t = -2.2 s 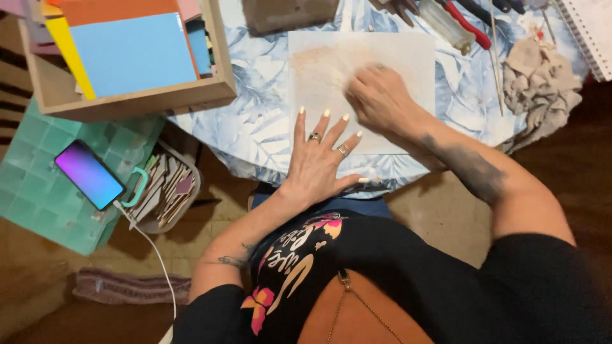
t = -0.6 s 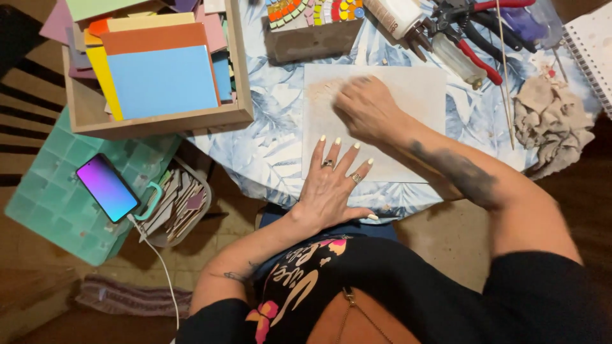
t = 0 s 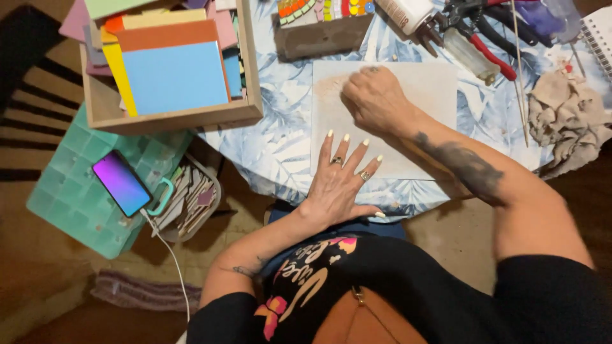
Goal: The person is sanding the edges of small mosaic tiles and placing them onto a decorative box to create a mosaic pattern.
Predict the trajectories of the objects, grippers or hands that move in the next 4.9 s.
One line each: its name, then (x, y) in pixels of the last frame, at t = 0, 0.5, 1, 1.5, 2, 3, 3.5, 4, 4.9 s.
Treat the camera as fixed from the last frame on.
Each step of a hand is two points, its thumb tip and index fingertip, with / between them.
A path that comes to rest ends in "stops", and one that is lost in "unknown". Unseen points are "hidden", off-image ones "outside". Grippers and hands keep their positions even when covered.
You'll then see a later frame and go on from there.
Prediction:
small yellow-green mosaic tile: hidden hidden (390, 126) (385, 135) hidden hidden hidden hidden (388, 148)
left hand: (380, 213)/(379, 156) (386, 160)/(381, 132) (373, 142)/(391, 119) (379, 144)/(382, 130) (387, 166)/(384, 147) (376, 212)/(378, 163) (378, 214)/(377, 165) (380, 214)/(377, 164) (375, 154)/(386, 134)
right hand: (350, 95)/(360, 100) (411, 130)/(406, 137) (397, 120)/(388, 131) (390, 121)/(389, 137) (393, 140)/(400, 152) (418, 163)/(423, 172) (370, 130)/(384, 140) (323, 105)/(330, 106) (393, 140)/(386, 157)

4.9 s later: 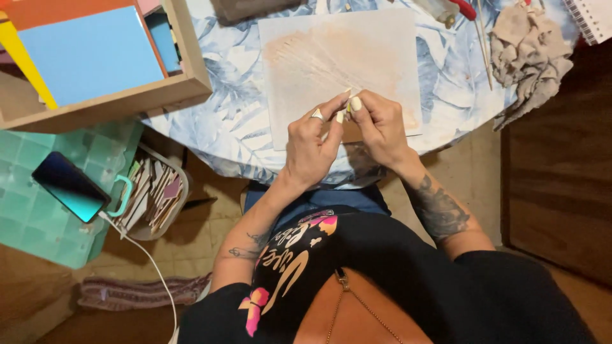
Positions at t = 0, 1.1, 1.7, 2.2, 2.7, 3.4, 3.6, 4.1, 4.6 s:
small yellow-green mosaic tile: (349, 108) hidden hidden hidden hidden (346, 123) (347, 123) (345, 123) hidden
left hand: (336, 117)/(345, 93) (350, 163)/(342, 123) (348, 175)/(339, 124) (349, 176)/(339, 125) (343, 138)/(342, 106) (336, 130)/(345, 110) (340, 131)/(344, 113) (340, 130)/(342, 118) (343, 142)/(338, 118)
right hand: (353, 99)/(349, 119) (378, 120)/(387, 123) (362, 106)/(371, 114) (295, 62)/(308, 69) (364, 119)/(363, 132) (349, 110)/(352, 131) (353, 107)/(351, 129) (348, 114)/(352, 132) (349, 118)/(355, 131)

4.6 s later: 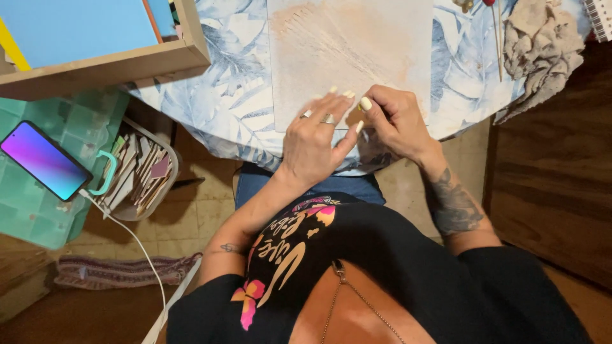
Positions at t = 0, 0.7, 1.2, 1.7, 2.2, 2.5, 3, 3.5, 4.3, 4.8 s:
small yellow-green mosaic tile: hidden hidden hidden hidden (350, 101) (348, 101) hidden hidden (341, 102) (340, 110)
left hand: (357, 127)/(353, 101) (356, 161)/(350, 110) (357, 163)/(350, 109) (359, 146)/(353, 104) (338, 118)/(346, 92) (337, 117)/(344, 91) (344, 150)/(343, 116) (345, 157)/(341, 117) (337, 118)/(338, 96) (339, 120)/(339, 102)
right hand: (363, 102)/(367, 116) (312, 50)/(326, 55) (301, 38)/(316, 46) (395, 117)/(398, 117) (358, 97)/(349, 115) (357, 96)/(351, 117) (379, 105)/(389, 109) (352, 84)/(361, 85) (353, 102)/(338, 111) (350, 108)/(335, 120)

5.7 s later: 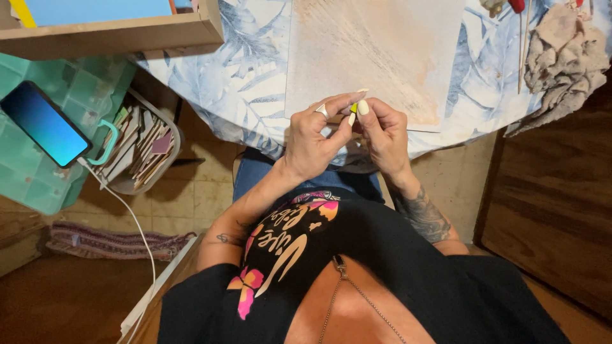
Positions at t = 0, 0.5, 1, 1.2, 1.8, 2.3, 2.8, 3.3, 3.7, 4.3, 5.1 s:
small yellow-green mosaic tile: (354, 108) (354, 107) (354, 112) hidden hidden hidden (377, 108) (378, 69) (380, 44) (371, 31) (358, 8)
left hand: (353, 118)/(359, 97) (352, 115)/(353, 98) (351, 120)/(353, 107) (359, 138)/(360, 110) (353, 162)/(355, 115) (352, 164)/(357, 116) (366, 126)/(367, 95) (365, 84)/(373, 64) (370, 71)/(378, 46) (353, 75)/(363, 42) (306, 62)/(314, 41)
right hand: (359, 105)/(348, 120) (362, 105)/(352, 123) (359, 104)/(358, 120) (379, 105)/(384, 109) (309, 41)/(330, 44) (307, 37)/(325, 43) (386, 102)/(380, 109) (391, 62)/(384, 92) (382, 40)/(392, 55) (374, 31)/(386, 23) (368, 19)/(375, 1)

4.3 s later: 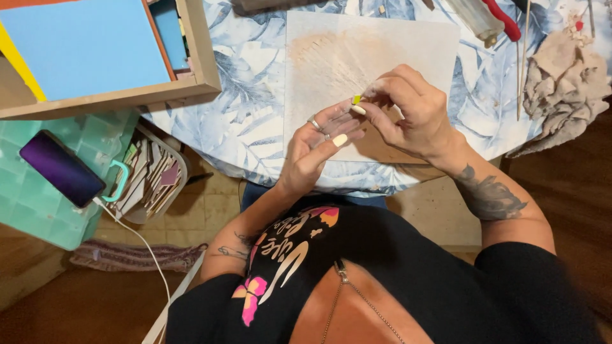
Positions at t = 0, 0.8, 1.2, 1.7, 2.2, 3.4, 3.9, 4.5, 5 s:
small yellow-green mosaic tile: (356, 99) (346, 63) (347, 65) (343, 86) (339, 109) hidden hidden hidden hidden
left hand: (341, 140)/(350, 105) (294, 134)/(302, 114) (319, 144)/(326, 107) (313, 116)/(340, 96) (300, 111)/(342, 99) (336, 110)/(338, 83) (331, 100)/(338, 77) (328, 108)/(338, 90) (338, 123)/(344, 103)
right hand: (360, 99)/(370, 93) (357, 72)/(363, 56) (356, 66)/(361, 60) (345, 109)/(345, 103) (349, 115)/(356, 94) unknown

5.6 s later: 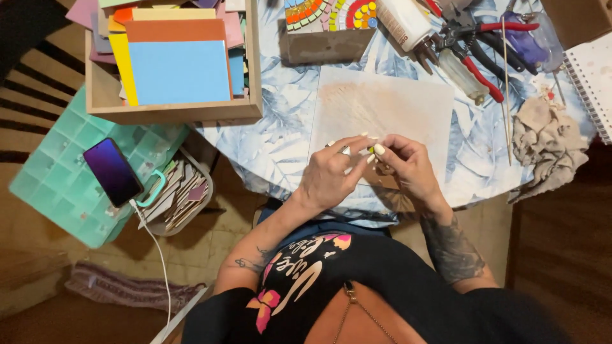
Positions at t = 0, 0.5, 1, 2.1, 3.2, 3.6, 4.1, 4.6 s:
small yellow-green mosaic tile: (371, 150) (369, 140) (363, 145) hidden (376, 165) (377, 162) (372, 166) (370, 167)
left hand: (367, 158)/(372, 144) (359, 150)/(363, 144) (358, 152)/(359, 142) (363, 219)/(364, 176) (365, 177)/(378, 157) (363, 175)/(376, 160) (367, 174)/(370, 164) (365, 176)/(367, 168)
right hand: (374, 148)/(377, 153) (379, 135)/(375, 145) (365, 143)/(362, 161) (389, 175)/(395, 174) (383, 167)/(382, 179) (385, 156)/(380, 167) (379, 157)/(378, 172) (375, 163)/(374, 177)

